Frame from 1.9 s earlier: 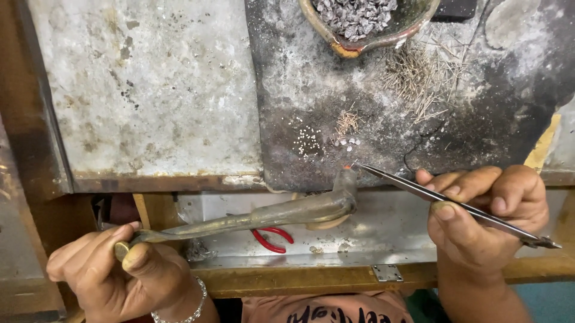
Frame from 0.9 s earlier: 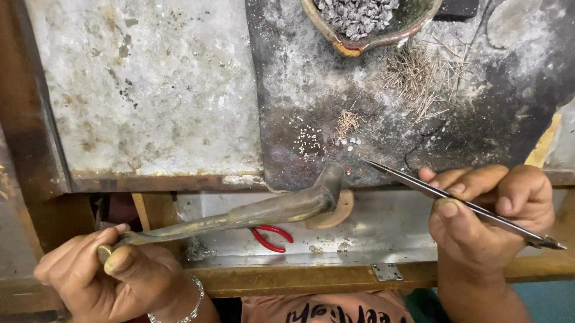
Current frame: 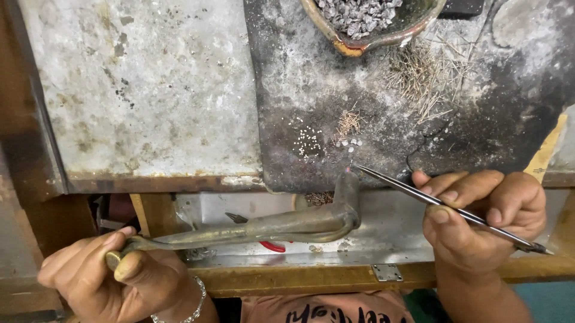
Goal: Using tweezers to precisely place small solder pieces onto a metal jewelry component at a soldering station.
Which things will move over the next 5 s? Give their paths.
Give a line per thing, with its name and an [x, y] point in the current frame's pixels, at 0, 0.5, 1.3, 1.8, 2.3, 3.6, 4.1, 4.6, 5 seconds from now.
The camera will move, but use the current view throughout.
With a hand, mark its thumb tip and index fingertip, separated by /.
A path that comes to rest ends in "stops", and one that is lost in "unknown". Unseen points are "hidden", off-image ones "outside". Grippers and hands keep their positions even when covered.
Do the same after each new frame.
brass soldering torch: [247, 231] [250, 228] [250, 228] [236, 228] [233, 228] [230, 222] [245, 224] [252, 219] [254, 219]
left hand: [121, 261]/[119, 241] [127, 259]/[122, 241] [129, 256]/[124, 239] [115, 261]/[112, 238] [115, 262]/[110, 238] [105, 261]/[113, 239] [119, 260]/[118, 237] [129, 255]/[127, 234] [131, 254]/[126, 237]
right hand: [437, 212]/[486, 213] [439, 212]/[490, 212] [435, 212]/[487, 212] [437, 213]/[486, 212] [436, 210]/[487, 211] [448, 207]/[495, 209] [436, 213]/[490, 215] stops

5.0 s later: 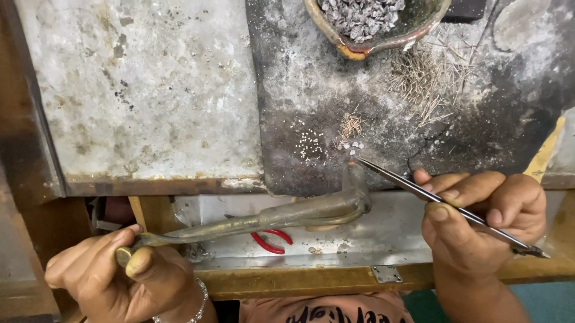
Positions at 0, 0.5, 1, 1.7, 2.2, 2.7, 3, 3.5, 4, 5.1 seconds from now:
brass soldering torch: [255, 222] [255, 221] [238, 217] [250, 223] [256, 225] [255, 223] [256, 222] [256, 223] [235, 219] [212, 190]
long steel tweezers: [451, 207] [450, 207] [452, 209] [450, 212] [446, 214] [443, 214] [444, 214] [447, 215] [446, 215] [425, 247]
tiny metal jewelry piece: [351, 162] [351, 162] [351, 162] [351, 162] [351, 162] [351, 162] [351, 162] [351, 162] [351, 162] [342, 201]
left hand: [131, 259]/[126, 240] [131, 257]/[128, 238] [116, 263]/[113, 242] [131, 256]/[126, 236] [134, 259]/[125, 237] [135, 261]/[125, 238] [134, 260]/[127, 237] [136, 257]/[128, 237] [122, 254]/[114, 236] [83, 285]/[87, 256]
right hand: [436, 211]/[487, 214] [436, 210]/[487, 212] [440, 209]/[495, 221] [443, 211]/[492, 225] [436, 217]/[487, 231] [434, 216]/[483, 231] [441, 227]/[483, 234] [440, 215]/[489, 229] [434, 216]/[485, 230] [392, 237]/[441, 252]

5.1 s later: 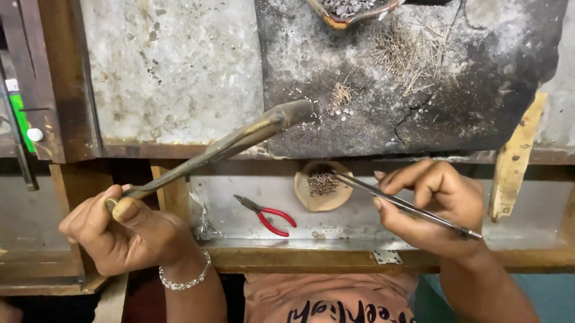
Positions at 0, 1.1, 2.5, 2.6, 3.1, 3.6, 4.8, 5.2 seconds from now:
brass soldering torch: [220, 151] [226, 152] [246, 174] [242, 175] [232, 175] [236, 174] [246, 173] [240, 172]
long steel tweezers: [406, 206] [407, 179] [425, 191] [424, 189] stops
tiny metal jewelry piece: [343, 118] [337, 123] hidden hidden [341, 140] [341, 140] hidden hidden
left hand: [117, 204]/[119, 195] [106, 179]/[106, 175] [137, 184]/[133, 176] [132, 186]/[130, 180] [123, 186]/[124, 181] [130, 187]/[127, 181] [138, 182]/[133, 177] [132, 182]/[129, 177]
right hand: [377, 201]/[419, 209] [394, 189]/[435, 193] [409, 195]/[447, 196] [408, 195]/[448, 195] [405, 194]/[446, 195] [401, 198]/[442, 194] [406, 198]/[445, 195] [405, 196]/[446, 194]

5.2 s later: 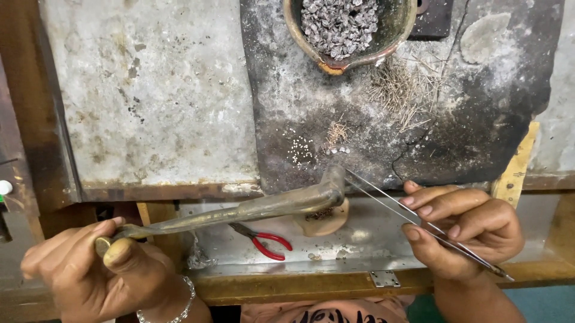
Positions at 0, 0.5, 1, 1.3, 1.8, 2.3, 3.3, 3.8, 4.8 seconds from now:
brass soldering torch: [235, 213] [217, 209] [216, 211] [215, 210] [215, 210] [214, 210] [247, 209] [226, 210] [236, 210]
long steel tweezers: [429, 224] [440, 208] [444, 206] [439, 199] [443, 194] [446, 194] [446, 219] [438, 219] [435, 217]
left hand: [114, 246]/[111, 229] [94, 252]/[98, 235] [91, 256]/[93, 233] [88, 254]/[93, 235] [88, 255]/[93, 234] [92, 256]/[94, 235] [118, 240]/[118, 227] [99, 253]/[103, 234] [128, 244]/[125, 232]
right hand: [412, 232]/[456, 234] [423, 213]/[469, 222] [435, 206]/[477, 212] [438, 194]/[471, 204] [443, 186]/[472, 201] [435, 196]/[475, 202] [428, 222]/[458, 227] [430, 225]/[461, 230] [429, 225]/[458, 226]

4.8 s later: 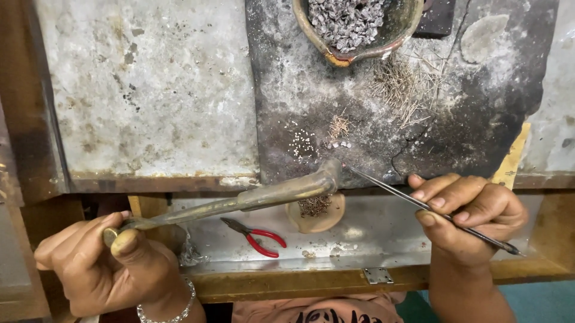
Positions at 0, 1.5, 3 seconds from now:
brass soldering torch: [235, 203] [248, 205] [227, 204]
left hand: [123, 235]/[119, 224] [138, 232]/[131, 223] [112, 238]/[110, 223]

